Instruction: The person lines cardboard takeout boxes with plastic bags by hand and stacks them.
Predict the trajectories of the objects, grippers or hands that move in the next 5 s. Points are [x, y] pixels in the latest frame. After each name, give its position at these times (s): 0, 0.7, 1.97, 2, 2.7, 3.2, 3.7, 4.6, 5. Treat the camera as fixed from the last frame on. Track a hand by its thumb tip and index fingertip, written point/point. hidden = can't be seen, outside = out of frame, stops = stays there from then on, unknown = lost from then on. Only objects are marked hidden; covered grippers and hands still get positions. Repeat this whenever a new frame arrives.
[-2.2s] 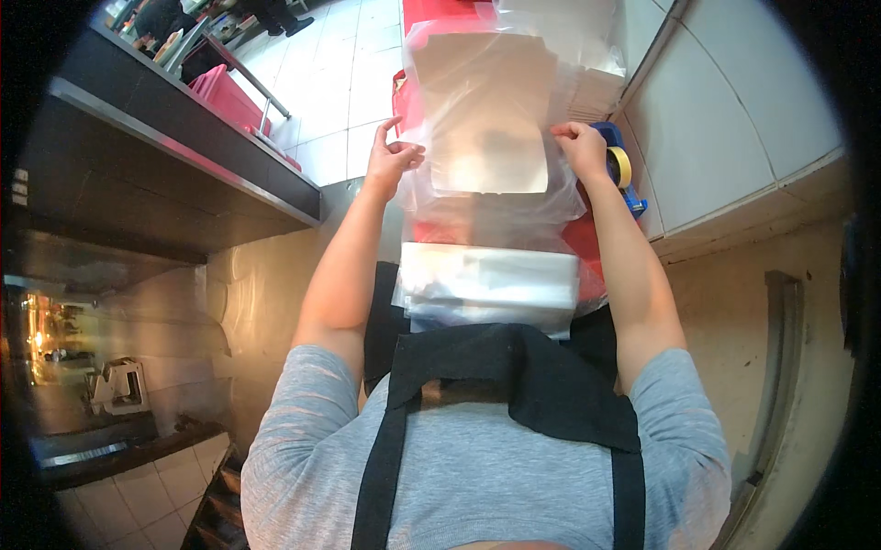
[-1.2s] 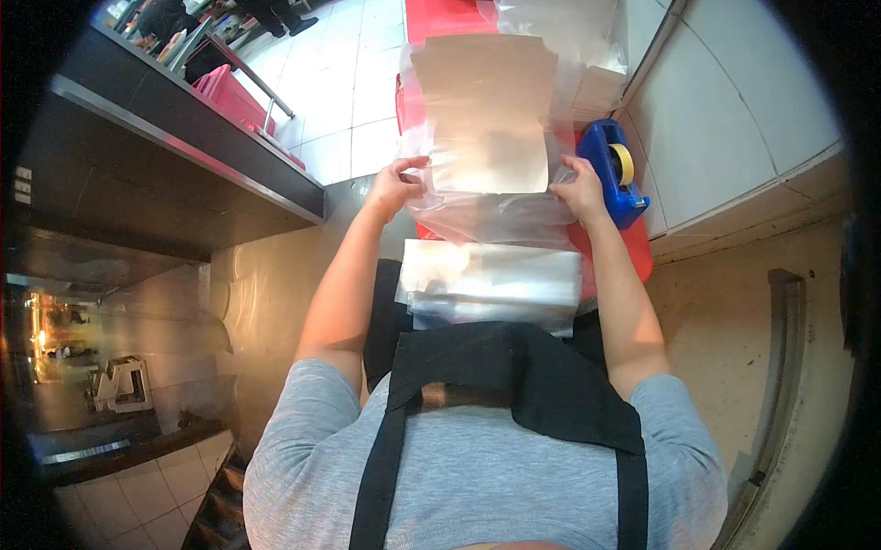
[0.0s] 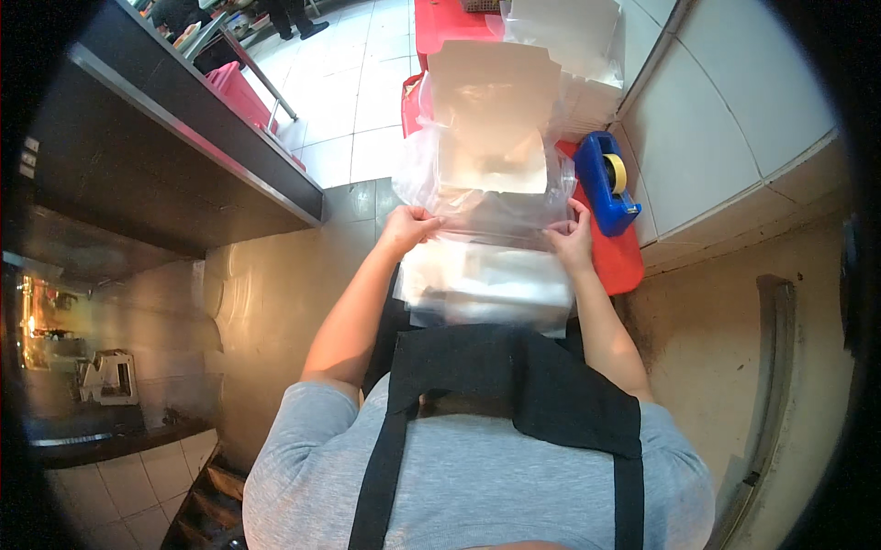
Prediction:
cardboard takeout box: [493, 124] [493, 124] [486, 110] [487, 109] [469, 141] [481, 145] [553, 86] [567, 27] [553, 41]
translucent plastic liner: [491, 154] [489, 151] [482, 133] [483, 132] [465, 165] [478, 170] [535, 96] [556, 46] [549, 61]
left hand: [439, 224]/[436, 226] [429, 210]/[404, 189] [474, 206]/[487, 203] [474, 206]/[489, 204] [402, 188]/[421, 169] [424, 223]/[426, 188] [459, 174]/[411, 95] [395, 274]/[357, 237] [399, 276]/[370, 236]
right hand: [540, 232]/[560, 207] [489, 75]/[487, 29] [529, 32]/[511, 24] [531, 31]/[510, 23] [561, 55]/[525, 37] [524, 232]/[508, 214] [588, 113]/[600, 90] [603, 56]/[604, 43] [541, 93]/[537, 90]

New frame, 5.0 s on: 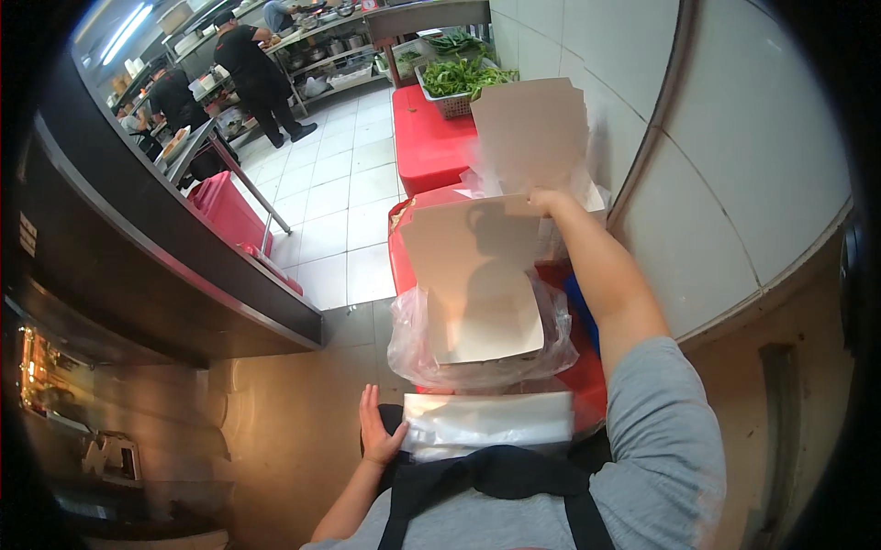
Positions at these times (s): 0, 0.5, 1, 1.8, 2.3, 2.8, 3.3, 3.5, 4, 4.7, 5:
cardboard takeout box: [533, 148] [558, 162] stops
piece of clear tape: hidden hidden hidden [612, 327] [586, 353] [529, 403] [546, 411] [546, 395] [522, 400] [511, 392] [501, 403]
left hand: [401, 423]/[369, 388] [394, 418]/[367, 387] [384, 412]/[355, 385] unknown
right hand: [525, 208]/[522, 203] [621, 217]/[626, 218] [607, 304]/[607, 315] [606, 327]/[607, 331] [621, 333]/[623, 328] [590, 413]/[545, 379] [587, 355]/[529, 372] [566, 366]/[561, 338] [539, 401]/[539, 400] [540, 348]/[530, 381] [517, 392]/[506, 421]

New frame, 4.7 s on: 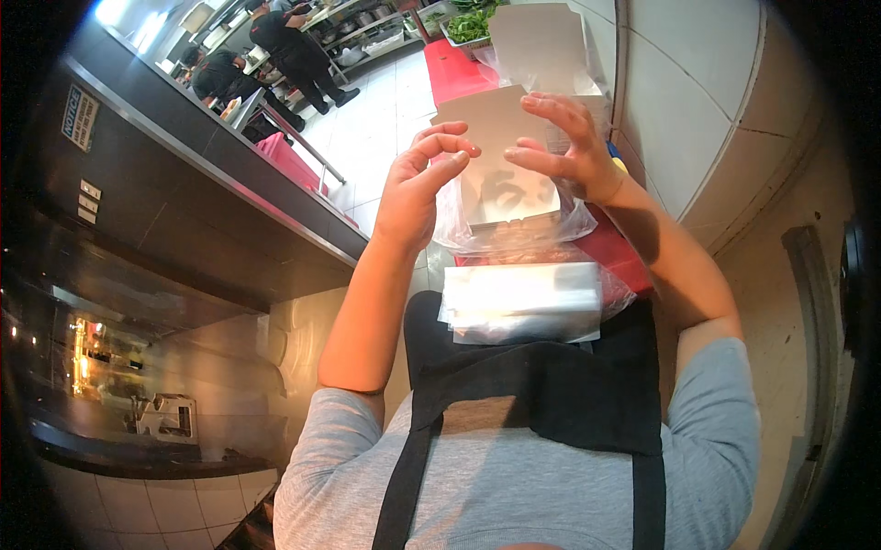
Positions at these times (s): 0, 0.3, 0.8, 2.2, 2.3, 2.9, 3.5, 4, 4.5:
piece of clear tape: [493, 153] [488, 164] [495, 175] [513, 207] stops
left hand: [461, 160]/[472, 158] [456, 159]/[468, 153] [481, 188]/[480, 153] [499, 215]/[508, 215] [499, 214]/[508, 214] [469, 306]/[474, 290] [450, 261]/[442, 262] [509, 322]/[507, 300] [504, 272]/[501, 270]
right hand: [524, 148]/[509, 150] [512, 184]/[499, 188] [506, 162]/[503, 130] [513, 207]/[519, 214] [518, 202]/[529, 208] [551, 288]/[544, 276] [546, 298]/[541, 279] [535, 300]/[538, 296] [523, 275]/[535, 270]

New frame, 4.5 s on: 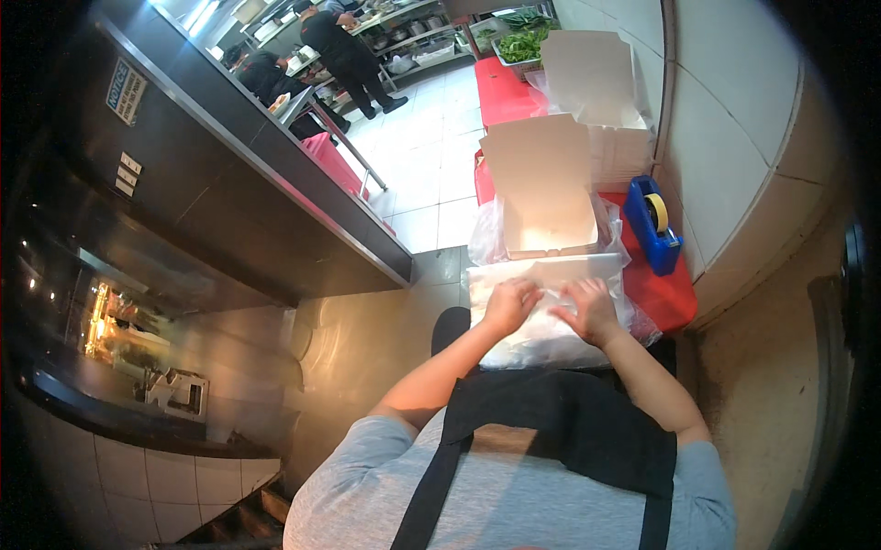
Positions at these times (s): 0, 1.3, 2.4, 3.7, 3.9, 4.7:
translucent plastic liner: [545, 302] [548, 194] [549, 215] [548, 226] stops
stack of folded plastic bags: [545, 319] [551, 338] stops
left hand: [537, 298]/[533, 296] [549, 322]/[558, 309] [486, 234]/[488, 226] [507, 270]/[500, 261] [501, 267]/[493, 260] [492, 194]/[470, 178]
right hand: [554, 303]/[566, 300] [519, 88]/[510, 82] [603, 212]/[611, 191] [606, 269]/[614, 259] [602, 278]/[606, 269] [580, 178]/[594, 175]

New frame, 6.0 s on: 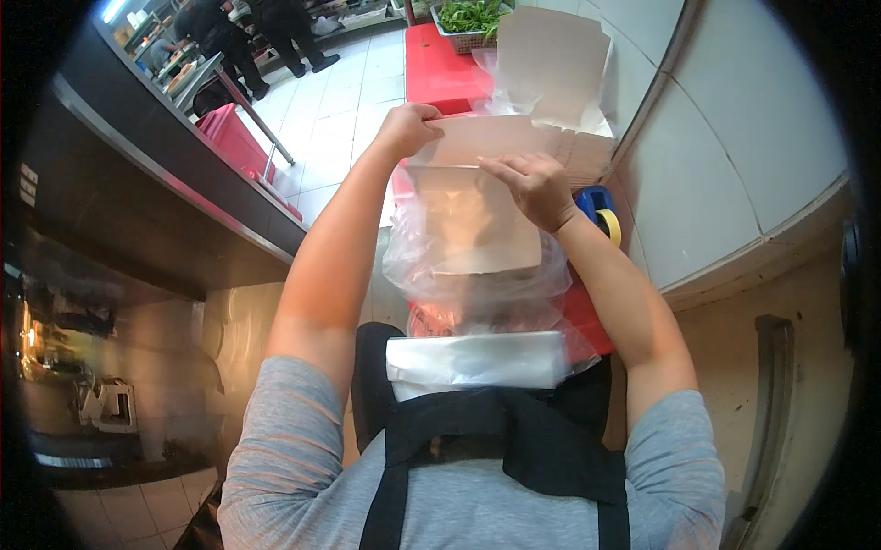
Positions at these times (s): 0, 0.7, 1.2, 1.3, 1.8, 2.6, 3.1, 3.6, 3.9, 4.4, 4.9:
cardboard takeout box: [478, 213] [547, 225] [522, 238] [492, 180] [480, 260] [548, 55] [549, 62] [559, 95] stops
translucent plastic liner: [476, 241] [530, 254] [515, 296] [489, 224] [478, 272] [544, 81] [540, 84] [556, 109] stops
left hand: [442, 130]/[441, 118] [482, 332]/[492, 312] [424, 269]/[437, 235] [417, 261]/[427, 229] [424, 314]/[418, 270] [421, 354]/[411, 313] [415, 350]/[391, 308] [411, 347]/[392, 306] [408, 341]/[393, 305] stops
right hand: [505, 176]/[485, 161] [593, 126]/[557, 108] [718, 146]/[713, 102] [671, 240]/[673, 223] [527, 286]/[526, 273] [622, 90]/[620, 87] [542, 112]/[524, 96] [597, 101]/[596, 98] [610, 237]/[620, 253] [627, 248]/[622, 250] [617, 274]/[613, 270]

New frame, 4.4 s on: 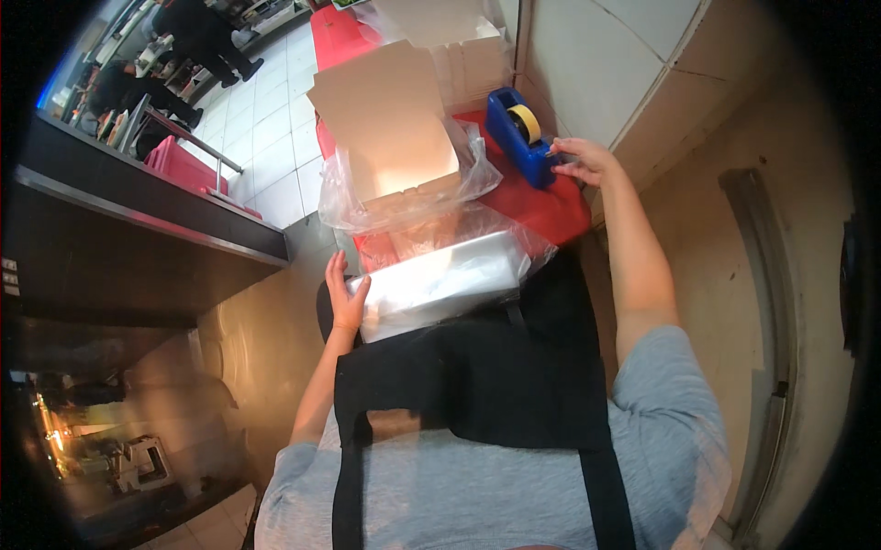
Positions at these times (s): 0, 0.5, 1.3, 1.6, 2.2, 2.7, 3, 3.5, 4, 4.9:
piece of clear tape: hidden [553, 164] [457, 210] [426, 208] [385, 208] [385, 204] [380, 193] [388, 145] [407, 172] hidden
left hand: [366, 279]/[340, 251] [366, 279]/[340, 251] [430, 217]/[415, 187] [425, 211]/[415, 192] [364, 199]/[374, 187] [370, 220]/[373, 193] [371, 205]/[369, 197] [344, 155]/[343, 142] [388, 181]/[404, 178] [400, 296]/[397, 261]
right hand: [555, 138]/[552, 142] [553, 166]/[549, 164] [526, 180]/[475, 166] [488, 193]/[432, 185] [409, 216]/[395, 203] [391, 190]/[384, 150] [398, 180]/[382, 167] [394, 142]/[402, 138] [410, 175]/[419, 176] [462, 270]/[450, 245]

